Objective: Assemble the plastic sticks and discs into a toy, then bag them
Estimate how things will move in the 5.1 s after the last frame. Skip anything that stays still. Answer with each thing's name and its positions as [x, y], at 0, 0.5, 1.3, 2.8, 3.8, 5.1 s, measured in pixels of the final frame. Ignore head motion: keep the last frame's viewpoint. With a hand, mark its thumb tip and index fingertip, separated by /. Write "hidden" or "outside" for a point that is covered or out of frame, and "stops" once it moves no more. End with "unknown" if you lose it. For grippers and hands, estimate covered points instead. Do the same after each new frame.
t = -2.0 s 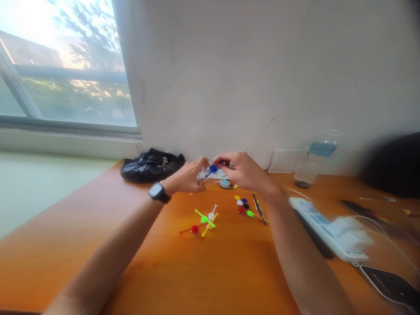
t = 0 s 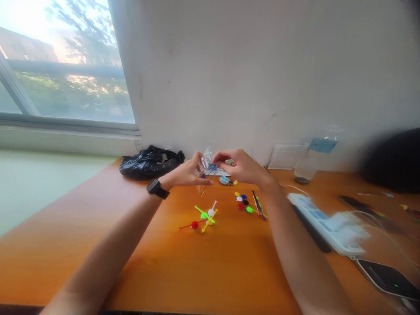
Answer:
clear plastic bag: [206, 163] [209, 163] [178, 170] [194, 179] [200, 190] [203, 191]
blue stick with disc: [202, 174] [206, 175] [181, 183] [195, 191] [198, 195] [198, 196]
green stick with disc: [204, 215] [204, 215] [204, 215] [223, 159] [211, 173] [210, 195]
left hand: [213, 185]/[205, 165] [213, 183]/[218, 172] [192, 185]/[188, 184] [203, 195]/[201, 193] [207, 200]/[205, 195] [210, 204]/[208, 198]
right hand: [219, 166]/[214, 169] [225, 159]/[222, 161] [207, 203]/[208, 205] [228, 147]/[228, 147] [214, 162]/[212, 164] [216, 178]/[211, 183]

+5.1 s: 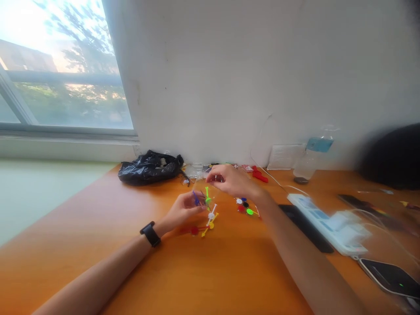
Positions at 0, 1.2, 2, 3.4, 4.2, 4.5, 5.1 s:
clear plastic bag: [201, 195] [189, 184] [192, 189] [197, 196] stops
blue stick with disc: [197, 200] [189, 196] [191, 198] [194, 203] stops
green stick with disc: [208, 199] [197, 193] [200, 197] [204, 203] stops
red stick with disc: [195, 230] hidden [211, 166] [204, 182] [204, 196] [203, 201] [201, 202]
left hand: [209, 208]/[207, 201] [198, 204]/[198, 200] [203, 204]/[200, 201] [207, 211]/[204, 208] [207, 212]/[202, 213] [207, 213]/[202, 214] [206, 212]/[206, 207]

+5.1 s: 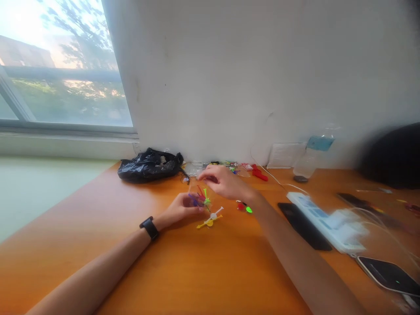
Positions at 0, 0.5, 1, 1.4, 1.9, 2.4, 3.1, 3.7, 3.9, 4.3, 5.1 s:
clear plastic bag: [199, 195] [188, 179] [190, 181] [192, 184] [196, 191] [198, 194] [201, 196] [185, 175] [179, 172] [178, 173] [198, 198]
blue stick with disc: [195, 201] [187, 191] [189, 193] [189, 194] [193, 199] [194, 201] [195, 202] [185, 188] [181, 185] [181, 186] [196, 205]
green stick with disc: [207, 201] [198, 188] [198, 192] [199, 193] [203, 199] [204, 202] [206, 204] [196, 186] [193, 182] [193, 182] [208, 206]
red stick with disc: [201, 199] [191, 186] [192, 189] [194, 191] [197, 195] [198, 197] [201, 201] [189, 185] [185, 182] [185, 182] [202, 204]
white stick with disc: [214, 216] [214, 216] [212, 215] [213, 192] [212, 167] [207, 178] [209, 199] [189, 180] [186, 178] [183, 179] [200, 199]
yellow stick with disc: [210, 223] [210, 223] [210, 223] [210, 223] [210, 223] [210, 223] [210, 223] [210, 223] [210, 223] [207, 223] [211, 168]
left hand: [206, 209]/[206, 204] [197, 195]/[197, 192] [200, 197]/[200, 196] [202, 199]/[200, 197] [206, 205]/[204, 202] [206, 208]/[205, 206] [208, 211]/[207, 210] [197, 190]/[196, 189] [195, 187]/[194, 185] [194, 186]/[192, 185] [212, 214]/[210, 211]
right hand: [206, 181]/[199, 184] [216, 198]/[215, 200] [222, 217]/[220, 212] [219, 189]/[221, 190] [216, 163]/[217, 166] [211, 169]/[211, 174] [211, 187]/[217, 194] [207, 189]/[213, 192] [211, 207]/[212, 207] [208, 229]/[209, 223] [215, 160]/[211, 164]

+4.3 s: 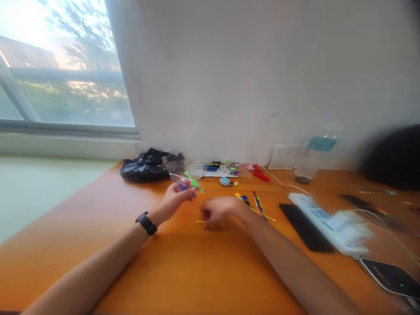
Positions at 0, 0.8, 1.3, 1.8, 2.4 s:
clear plastic bag: [179, 173] [200, 198] [200, 200] [200, 198] [203, 200]
blue stick with disc: [182, 186] [197, 205] [197, 206] [196, 204] [199, 207]
green stick with disc: [194, 183] [210, 206] [209, 206] [208, 204] [211, 207]
red stick with disc: [187, 183] [203, 205] [203, 204] [202, 202] [205, 205]
white stick with disc: [184, 179] [201, 199] [201, 200] [200, 198] [204, 201]
yellow stick with disc: [209, 223] [213, 169] [210, 180] [213, 189] [211, 202]
left hand: [195, 187]/[194, 186] [214, 214]/[211, 211] [213, 213]/[210, 211] [213, 212]/[208, 209] [214, 215]/[208, 215]
right hand: [209, 230]/[210, 224] [217, 161]/[213, 164] [215, 172]/[212, 176] [217, 182]/[216, 188] [215, 193]/[213, 199]

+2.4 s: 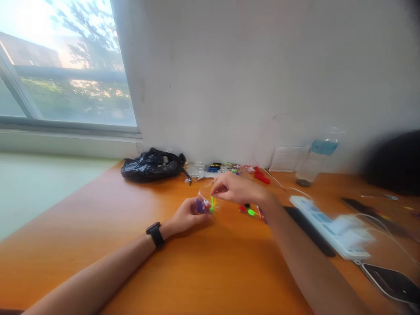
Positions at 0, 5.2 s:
clear plastic bag: [205, 201] [218, 212]
blue stick with disc: [200, 208] [213, 216]
green stick with disc: [212, 208] [225, 219]
red stick with disc: [206, 206] [221, 215]
white stick with disc: [205, 202] [219, 209]
right hand: [217, 194]/[215, 200] [229, 203]/[229, 205]

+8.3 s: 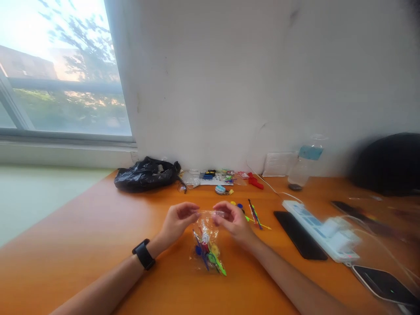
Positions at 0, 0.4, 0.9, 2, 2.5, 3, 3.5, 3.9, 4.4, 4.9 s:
clear plastic bag: [207, 242] [207, 243] [210, 246] [208, 250] [210, 246] [209, 248] [210, 243] [209, 241] [207, 251] [212, 236]
blue stick with disc: [199, 250] [197, 250] [202, 254] [200, 259] [200, 253] [200, 255] [202, 249] [200, 246] [199, 254] [204, 239]
green stick with disc: [213, 259] [210, 259] [216, 261] [214, 267] [216, 262] [214, 263] [216, 256] [213, 252] [213, 262] [217, 245]
red stick with disc: [205, 248] [205, 248] [209, 252] [207, 256] [208, 253] [206, 252] [208, 246] [207, 245] [205, 253] [210, 238]
white stick with disc: [205, 237] [205, 238] [208, 242] [206, 245] [207, 243] [206, 243] [208, 237] [207, 235] [206, 243] [210, 229]
yellow stick with disc: [215, 249] [213, 250] [218, 252] [215, 257] [216, 253] [215, 252] [216, 246] [215, 244] [215, 252] [218, 238]
left hand: [203, 214]/[200, 212] [202, 213]/[201, 215] [204, 215]/[201, 217] [204, 213]/[202, 228] [200, 215]/[202, 217] [205, 219]/[200, 219] [203, 218]/[202, 219] [204, 218]/[202, 219] [207, 224]/[205, 228] [201, 216]/[199, 218]
right hand: [214, 215]/[214, 211] [214, 212]/[213, 214] [211, 217]/[213, 220] [216, 211]/[213, 216] [216, 215]/[213, 215] [217, 218]/[214, 218] [215, 216]/[211, 214] [215, 218]/[211, 215] [210, 223]/[209, 227] [219, 216]/[211, 214]

